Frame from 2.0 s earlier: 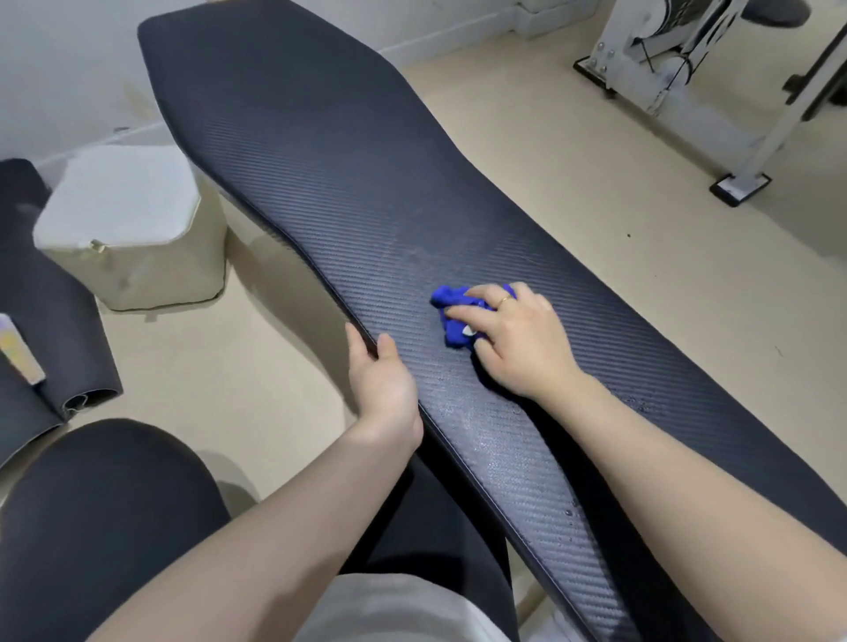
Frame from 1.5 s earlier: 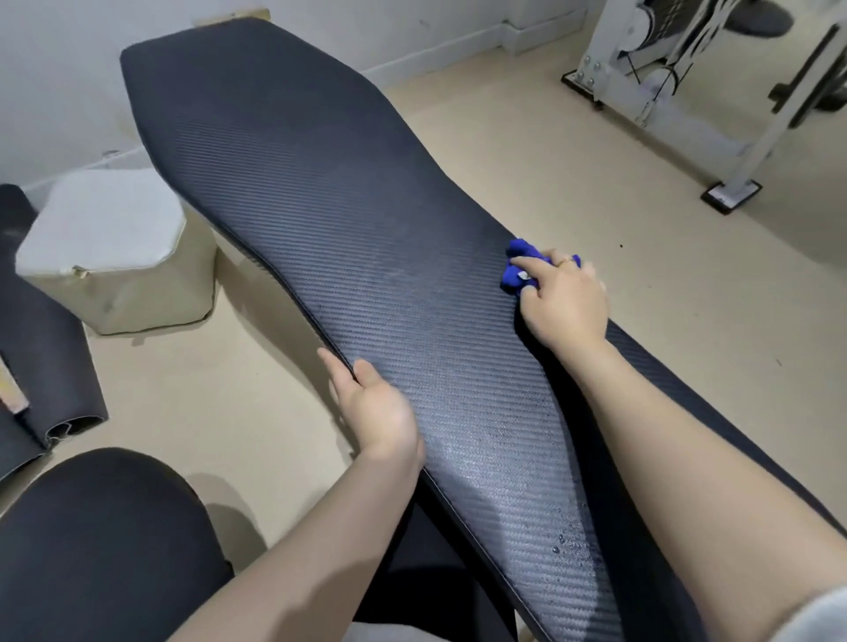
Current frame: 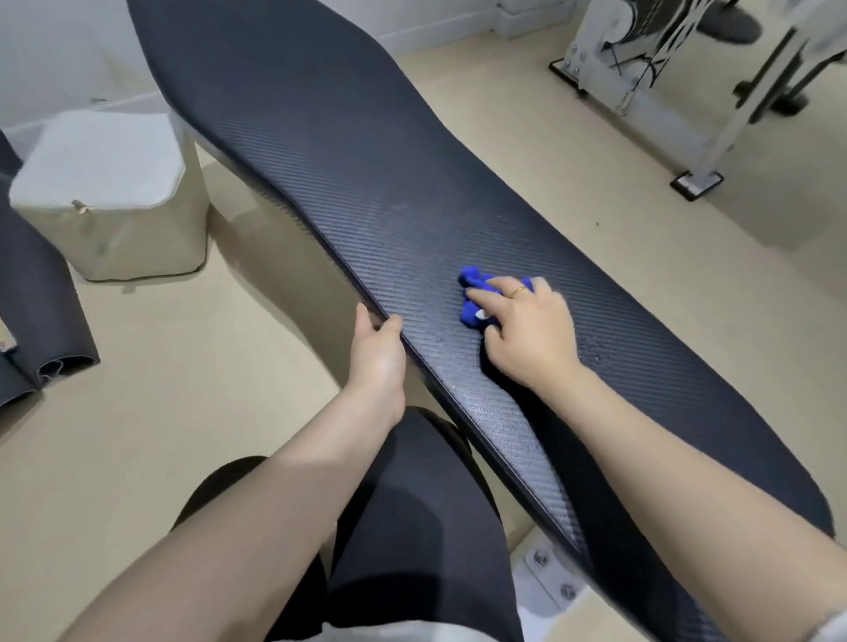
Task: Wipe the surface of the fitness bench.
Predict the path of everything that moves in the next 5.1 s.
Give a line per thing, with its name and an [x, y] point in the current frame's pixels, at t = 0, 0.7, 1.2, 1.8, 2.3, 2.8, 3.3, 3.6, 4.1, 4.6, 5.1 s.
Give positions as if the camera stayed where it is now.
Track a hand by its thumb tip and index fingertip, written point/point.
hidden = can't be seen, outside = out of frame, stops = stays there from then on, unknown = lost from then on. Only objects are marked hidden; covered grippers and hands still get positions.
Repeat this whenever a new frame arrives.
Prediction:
blue towel: [486, 297] [489, 317] [526, 334] [581, 317] [596, 272] [552, 423] [589, 545] [605, 429] [676, 422] [723, 483] [647, 554]
left hand: [399, 318]/[364, 298] [398, 322]/[363, 298] [412, 349]/[385, 336] [421, 356]/[383, 342] [414, 357]/[379, 342] [414, 355]/[383, 343] [499, 448]/[483, 427] [513, 441]/[448, 426] [537, 448]/[467, 422] [537, 450]/[477, 421] [517, 480]/[564, 514]
right hand: [495, 319]/[471, 293] [499, 340]/[471, 314] [532, 360]/[512, 326] [586, 341]/[564, 305] [609, 291]/[576, 266] [584, 449]/[528, 423] [632, 575]/[565, 562] [632, 446]/[573, 427] [709, 441]/[642, 414] [765, 509]/[685, 479] [690, 582]/[617, 547]

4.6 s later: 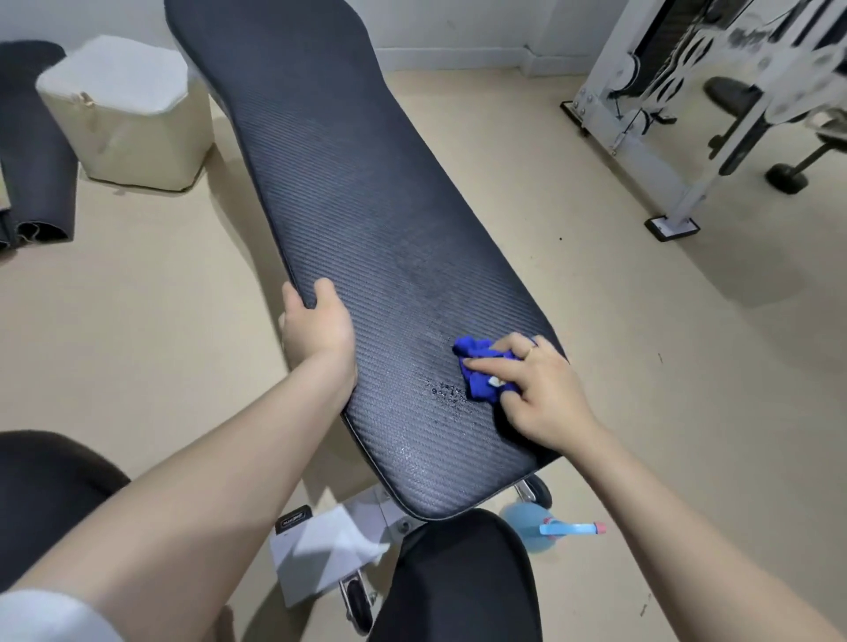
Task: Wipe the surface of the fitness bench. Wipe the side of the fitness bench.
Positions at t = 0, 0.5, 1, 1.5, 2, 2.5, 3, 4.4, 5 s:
blue towel: [488, 367] [388, 391] [409, 370] [457, 427] [456, 459] [449, 532] [480, 533] [588, 400] [507, 259]
left hand: [317, 281]/[302, 278] [296, 303]/[311, 322] [318, 306]/[346, 318] [340, 351]/[334, 365] [352, 365]/[333, 366] [375, 374]/[395, 387] [375, 372]/[381, 392] [591, 354]/[585, 370] [502, 238]/[505, 257]
right hand: [509, 386]/[465, 366] [408, 412]/[373, 389] [428, 391]/[397, 364] [478, 459]/[438, 427] [468, 506]/[437, 453] [459, 530]/[478, 510] [491, 528]/[493, 500] [597, 391]/[581, 394] [515, 271]/[505, 259]

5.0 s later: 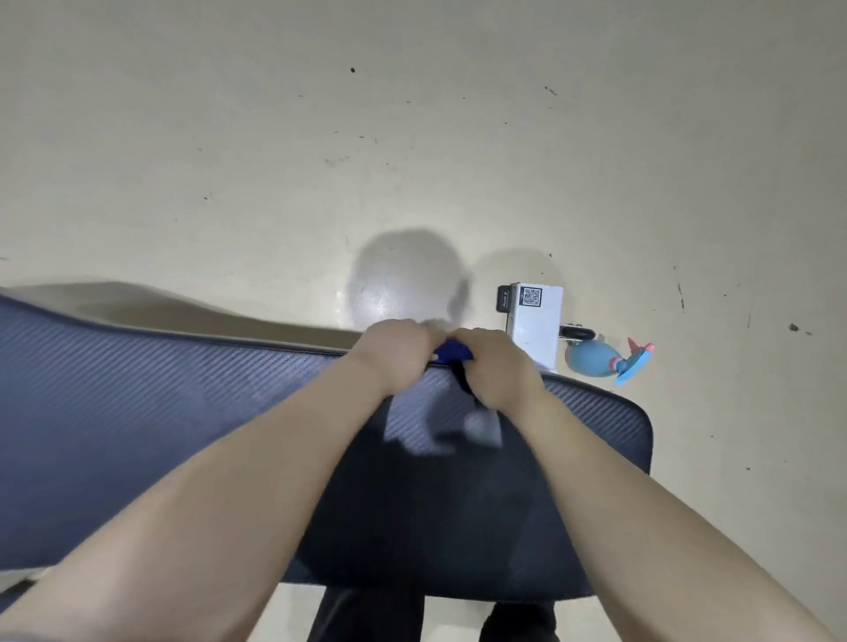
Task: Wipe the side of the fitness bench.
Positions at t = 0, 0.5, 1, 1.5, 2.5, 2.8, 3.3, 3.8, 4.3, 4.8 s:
blue towel: [451, 351] [428, 350] [384, 348] [403, 343] [102, 313] [108, 313] outside outside outside outside
left hand: [427, 343]/[439, 336] [403, 343]/[418, 325] [362, 344]/[377, 328] [369, 342]/[386, 333] [70, 311]/[112, 293] [72, 308]/[109, 298] outside outside outside outside
right hand: [473, 360]/[450, 354] [445, 356]/[434, 335] [393, 352]/[396, 334] [413, 346]/[411, 341] [105, 319]/[120, 307] [103, 326]/[115, 316] outside/[18, 272] outside outside outside

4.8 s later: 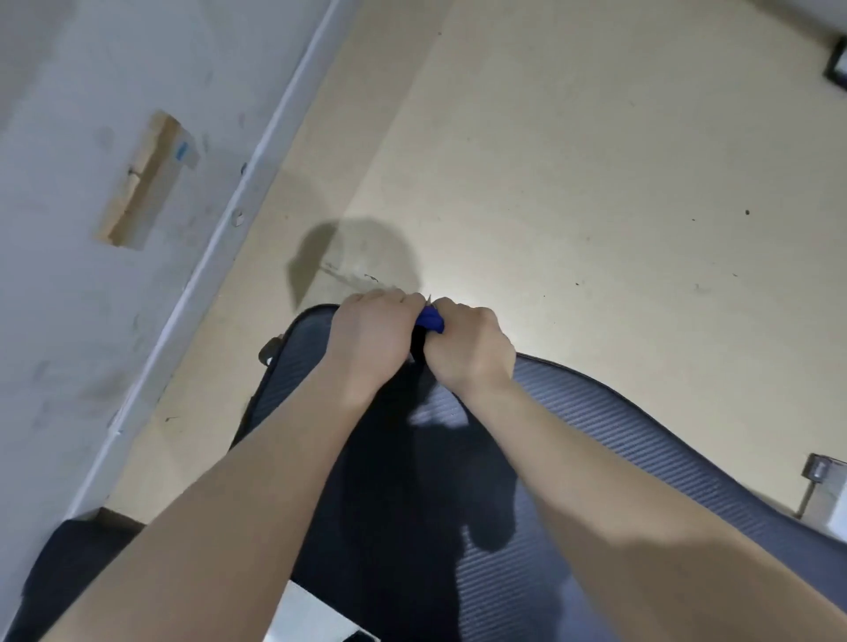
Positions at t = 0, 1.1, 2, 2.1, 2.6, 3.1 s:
blue towel: [430, 319] [241, 392] [204, 501] [202, 558] outside [184, 612]
left hand: [405, 323]/[416, 298] [210, 450]/[233, 434] [195, 553]/[211, 552] [193, 587]/[201, 589] outside [146, 625]/[156, 573]
right hand: [441, 329]/[431, 322] [227, 426]/[231, 415] [192, 537]/[212, 515] [197, 561]/[208, 552] outside [219, 625]/[196, 611]

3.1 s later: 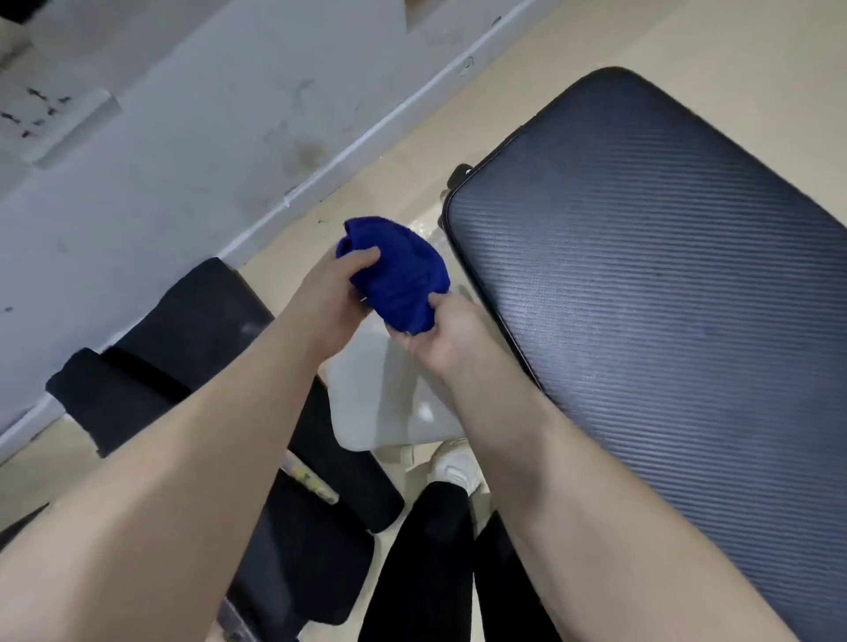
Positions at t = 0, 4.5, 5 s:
blue towel: [396, 271] outside outside
right hand: [415, 300]/[401, 279] outside unknown

